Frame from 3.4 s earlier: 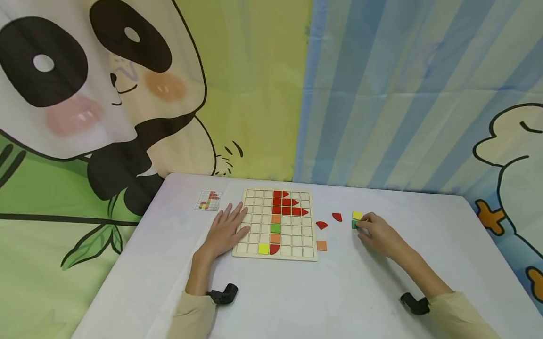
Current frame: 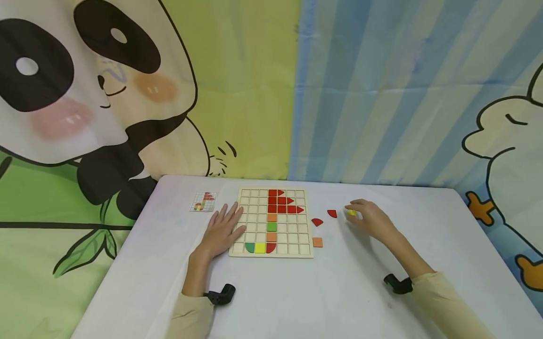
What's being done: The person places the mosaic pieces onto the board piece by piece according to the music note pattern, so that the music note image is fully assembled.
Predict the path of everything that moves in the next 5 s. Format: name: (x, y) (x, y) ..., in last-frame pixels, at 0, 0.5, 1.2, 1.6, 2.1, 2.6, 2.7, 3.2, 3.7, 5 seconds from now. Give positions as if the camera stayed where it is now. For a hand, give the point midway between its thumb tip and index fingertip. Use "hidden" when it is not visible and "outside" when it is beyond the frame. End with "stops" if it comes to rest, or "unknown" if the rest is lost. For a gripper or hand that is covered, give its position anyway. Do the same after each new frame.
yellow square tile: (351, 213) (351, 211) (351, 212) (344, 205) (284, 227) (263, 236) stops
right hand: (344, 216) (349, 213) (348, 217) (341, 212) (283, 234) (260, 242) (259, 242) (259, 243) (294, 254) (317, 251)

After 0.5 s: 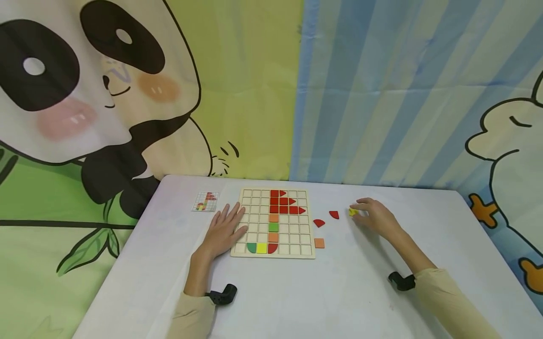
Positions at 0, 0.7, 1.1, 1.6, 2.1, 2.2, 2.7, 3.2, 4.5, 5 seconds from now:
yellow square tile: (353, 212) (353, 213) (346, 206) (286, 227) (265, 237) stops
orange square tile: (320, 243) (320, 243) (320, 243) (320, 243) hidden hidden hidden hidden (318, 242) (309, 241)
right hand: (351, 214) (350, 218) (343, 213) (285, 234) (262, 242) (261, 242) (261, 244) (295, 255) (319, 252) (306, 249)

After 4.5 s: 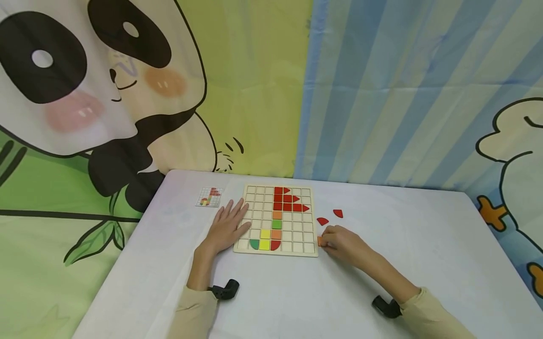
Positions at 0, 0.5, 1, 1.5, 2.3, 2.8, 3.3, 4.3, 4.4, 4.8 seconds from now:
orange square tile: (322, 241) (312, 239) (260, 239) (255, 234) stops
red quarter-circle tile: (339, 213) (339, 213) (339, 213) (339, 213) (339, 213) (337, 212) (338, 217) (338, 216) (339, 215) (297, 213)
right hand: (322, 251) (310, 247) (255, 245) (250, 241) (315, 234) (336, 221) (337, 222) (333, 222) (331, 219) (290, 219)

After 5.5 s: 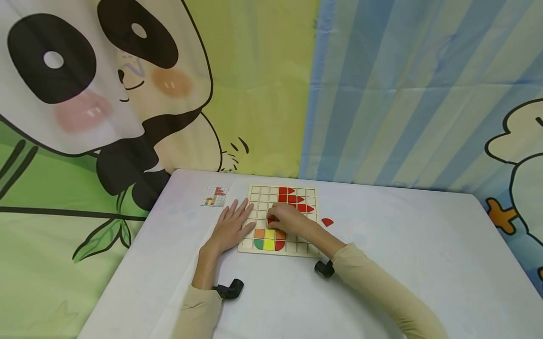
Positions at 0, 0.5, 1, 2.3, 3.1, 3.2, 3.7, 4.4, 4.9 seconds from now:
red quarter-circle tile: (327, 222) (327, 222) (327, 222) (327, 222) (327, 222) (327, 221) (326, 221) (280, 223) (261, 225)
right hand: (265, 226) (264, 226) (273, 234) (325, 222) (323, 226) (322, 226) (322, 225) (278, 227) (256, 229)

